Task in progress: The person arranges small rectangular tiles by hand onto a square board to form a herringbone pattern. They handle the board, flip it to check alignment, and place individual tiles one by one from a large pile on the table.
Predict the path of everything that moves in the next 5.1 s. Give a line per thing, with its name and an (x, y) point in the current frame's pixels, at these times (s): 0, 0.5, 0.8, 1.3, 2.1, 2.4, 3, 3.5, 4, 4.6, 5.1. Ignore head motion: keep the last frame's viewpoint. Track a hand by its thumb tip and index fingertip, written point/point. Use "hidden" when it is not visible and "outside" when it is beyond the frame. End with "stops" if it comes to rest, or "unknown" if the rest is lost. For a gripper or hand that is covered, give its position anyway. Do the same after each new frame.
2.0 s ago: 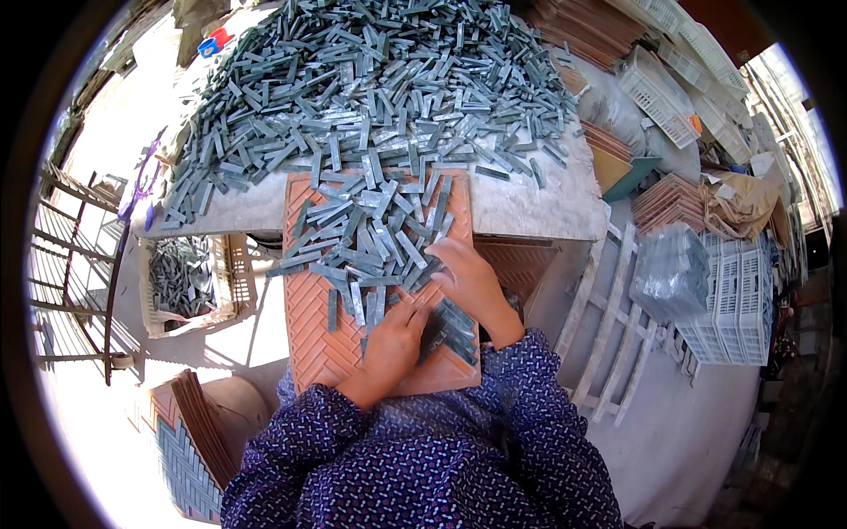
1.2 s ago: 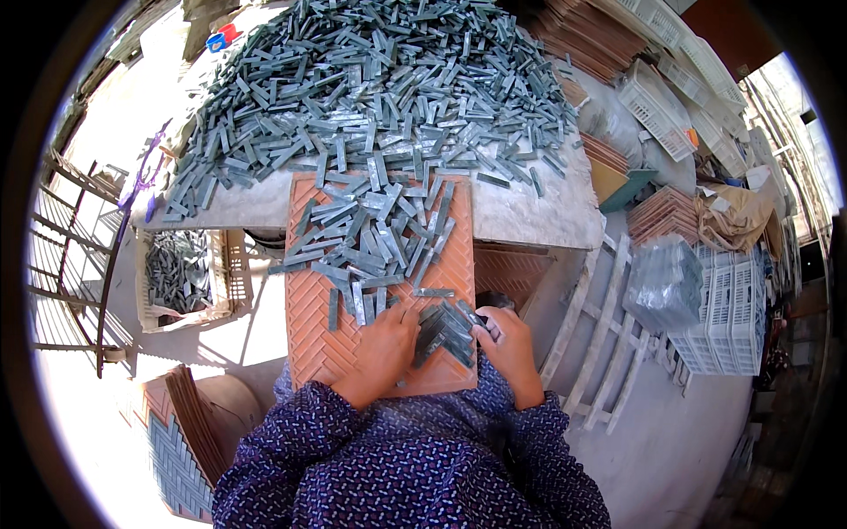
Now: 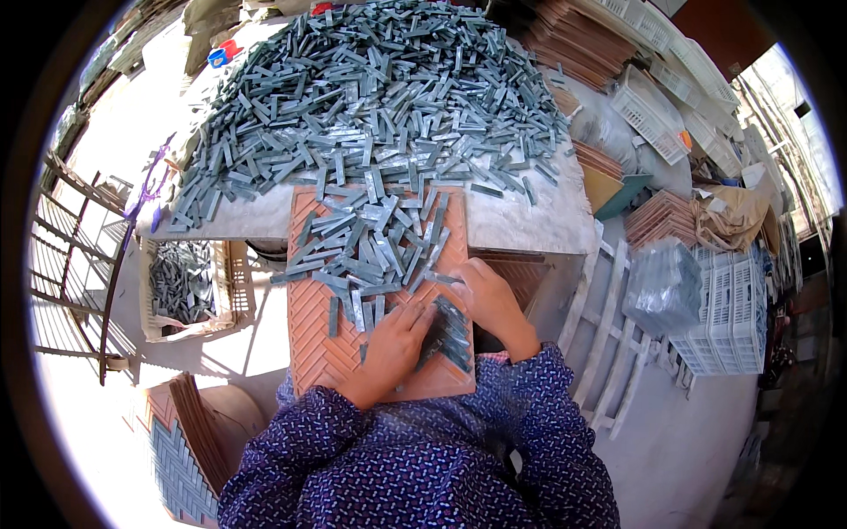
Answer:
grey-green rectangular tile: (443, 278) (463, 295) (457, 302) hidden hidden hidden hidden hidden hidden hidden hidden
grey-green rectangular tile: (438, 246) (438, 246) (438, 246) (438, 246) (438, 246) (438, 246) (444, 242) (451, 279) (465, 289) hidden hidden
left hand: (426, 332)/(433, 310) (434, 322)/(436, 295) (426, 292)/(421, 282) (415, 316)/(415, 308) (417, 304)/(419, 293) (427, 270)/(428, 257) (427, 262)/(428, 248) (409, 304)/(408, 296) (411, 312)/(413, 296) (412, 302)/(416, 290) (409, 329)/(414, 320)
right hand: (457, 287)/(459, 281) (466, 306)/(471, 297) (464, 312)/(466, 294) (463, 302)/(469, 289) (469, 304)/(471, 291) (466, 299)/(466, 287) (446, 251)/(443, 235) (451, 275)/(443, 259) (462, 293)/(459, 281) (445, 295)/(447, 288) (436, 274)/(440, 270)

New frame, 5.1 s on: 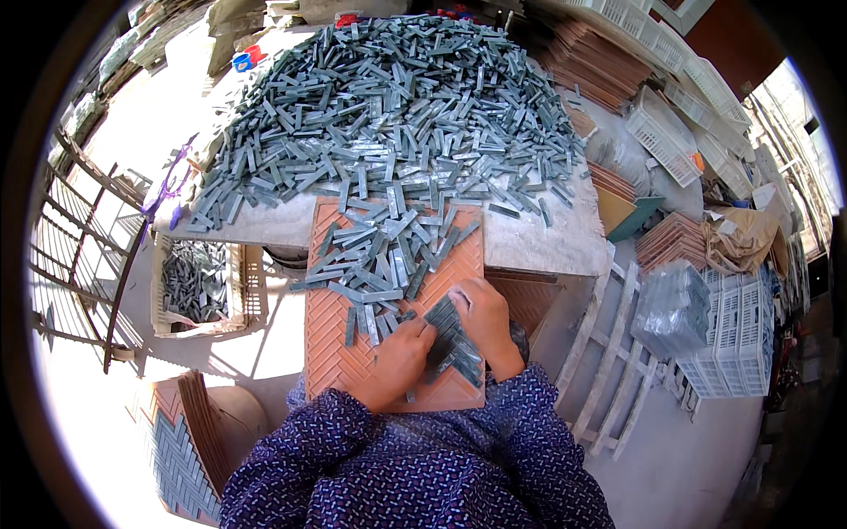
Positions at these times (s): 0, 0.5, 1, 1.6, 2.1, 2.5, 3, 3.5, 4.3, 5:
grey-green rectangular tile: hidden hidden (438, 256) (438, 256) (438, 256) (438, 256) (438, 256) (440, 259) (439, 285) hidden
left hand: (422, 345)/(428, 336) (445, 341)/(444, 332) (431, 345)/(432, 336) (421, 329)/(421, 324) (419, 307)/(417, 292) (421, 320)/(425, 305) (423, 313)/(433, 295) (421, 318)/(435, 296) (418, 301)/(422, 285) (436, 294)/(440, 276)
right hand: (452, 293)/(456, 289) (478, 259)/(485, 250) (475, 292)/(478, 280) (464, 289)/(467, 280) (458, 297)/(456, 281) (450, 290)/(444, 277) (465, 279)/(461, 271) (438, 276)/(445, 255) (451, 271)/(457, 270) (471, 282)/(470, 275)

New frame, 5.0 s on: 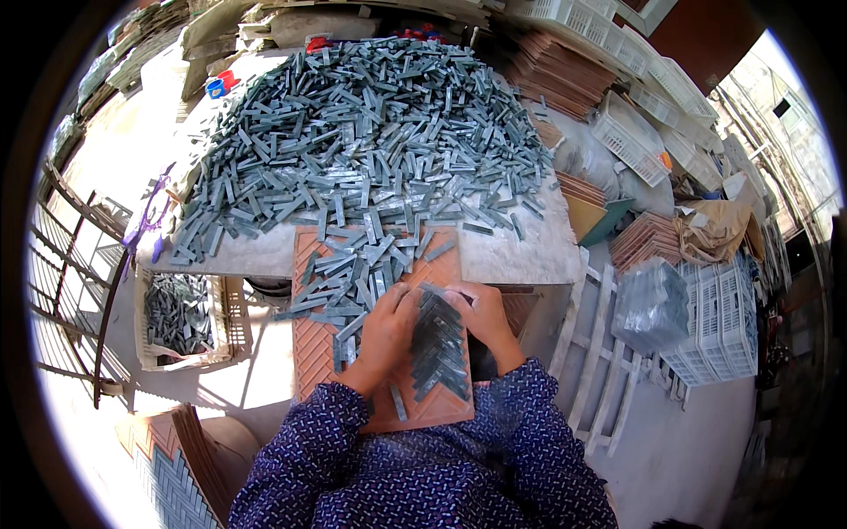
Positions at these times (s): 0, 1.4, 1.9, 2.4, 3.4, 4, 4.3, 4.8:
grey-green rectangular tile: (439, 250) (439, 250) (439, 250) (433, 253) (444, 280) hidden hidden hidden
left hand: (414, 312)/(417, 295) (445, 346)/(439, 307) (417, 335)/(417, 304) (396, 325)/(398, 303) (403, 305)/(403, 302) (403, 313)/(408, 301) (402, 310)/(408, 297) (397, 324)/(402, 308)
right hand: (448, 298)/(446, 292) (452, 307)/(451, 300) (449, 300)/(446, 292) (442, 261)/(438, 245) (445, 284)/(443, 273) (433, 295)/(430, 284) (425, 283)/(426, 281) (413, 280)/(409, 270)

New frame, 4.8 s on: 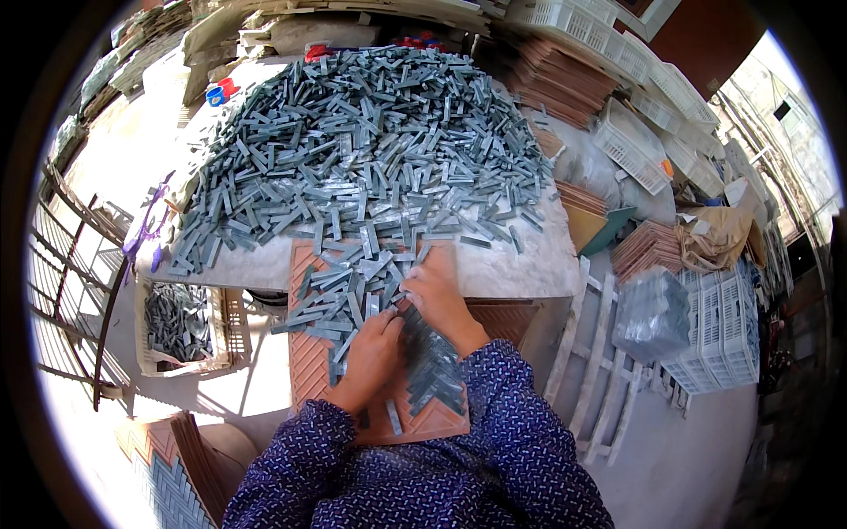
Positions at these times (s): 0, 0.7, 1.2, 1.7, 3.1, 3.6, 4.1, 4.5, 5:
grey-green rectangular tile: (422, 253) (422, 253) (421, 256) (425, 292) hidden hidden hidden hidden hidden
left hand: (394, 337)/(400, 321) (384, 318)/(381, 299) (391, 320)/(388, 301) (390, 320)/(388, 302) (391, 320)/(388, 302) (403, 293)/(405, 265) (383, 273)/(384, 261) (384, 276)/(388, 262) (390, 278)/(391, 263)
right hand: (411, 293)/(407, 283) (445, 288)/(444, 281) (423, 271)/(427, 243) (446, 275)/(440, 269) (404, 292)/(411, 263) (437, 260)/(434, 250) (430, 262)/(429, 260) (419, 273)/(423, 264) (433, 257)/(438, 243)

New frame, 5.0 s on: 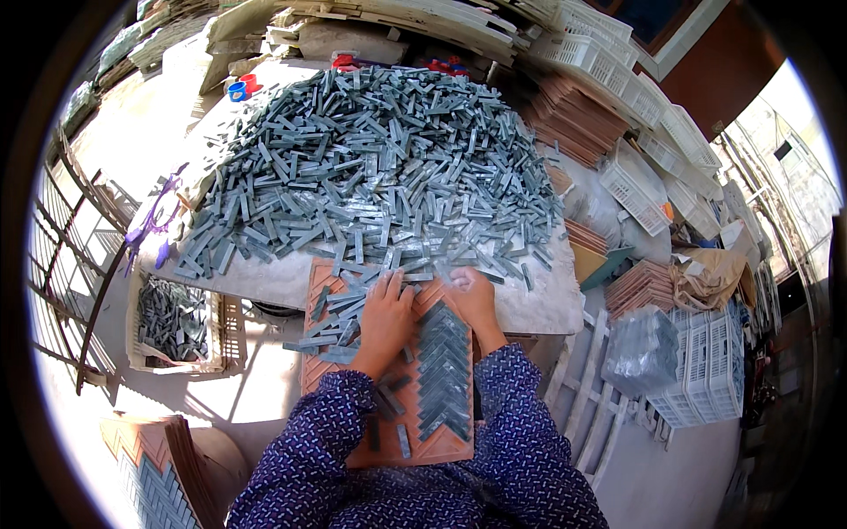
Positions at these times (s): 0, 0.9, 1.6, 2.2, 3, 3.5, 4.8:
grey-green rectangular tile: hidden hidden (419, 278) (437, 295) hidden hidden hidden
left hand: (406, 304)/(408, 289) (401, 303)/(404, 289) (399, 302)/(399, 283) (399, 301)/(400, 284) (394, 299)/(400, 279) (433, 323)/(437, 290) (431, 338)/(437, 303)
right hand: (447, 286)/(453, 273) (454, 316)/(458, 307) (424, 282)/(425, 270) (444, 287)/(442, 282) (439, 302)/(443, 300) (444, 299)/(447, 292) (450, 325)/(456, 323)

